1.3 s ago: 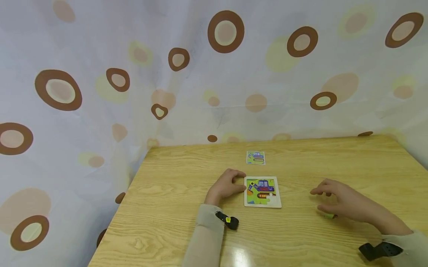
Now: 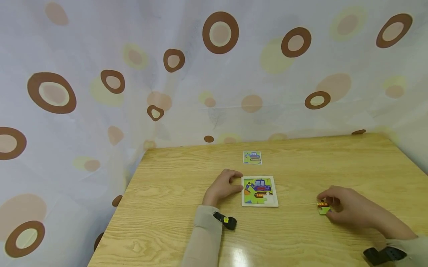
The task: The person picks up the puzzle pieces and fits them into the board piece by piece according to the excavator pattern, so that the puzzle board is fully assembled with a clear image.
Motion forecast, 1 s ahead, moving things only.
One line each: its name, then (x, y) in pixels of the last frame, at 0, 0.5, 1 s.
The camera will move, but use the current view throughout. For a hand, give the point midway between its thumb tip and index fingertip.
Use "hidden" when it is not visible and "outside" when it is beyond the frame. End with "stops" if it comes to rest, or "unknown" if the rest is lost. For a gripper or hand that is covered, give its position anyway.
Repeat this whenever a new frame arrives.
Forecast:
green and orange jigsaw piece: (324, 208) (303, 197) (277, 195)
right hand: (321, 204) (301, 194) (280, 195)

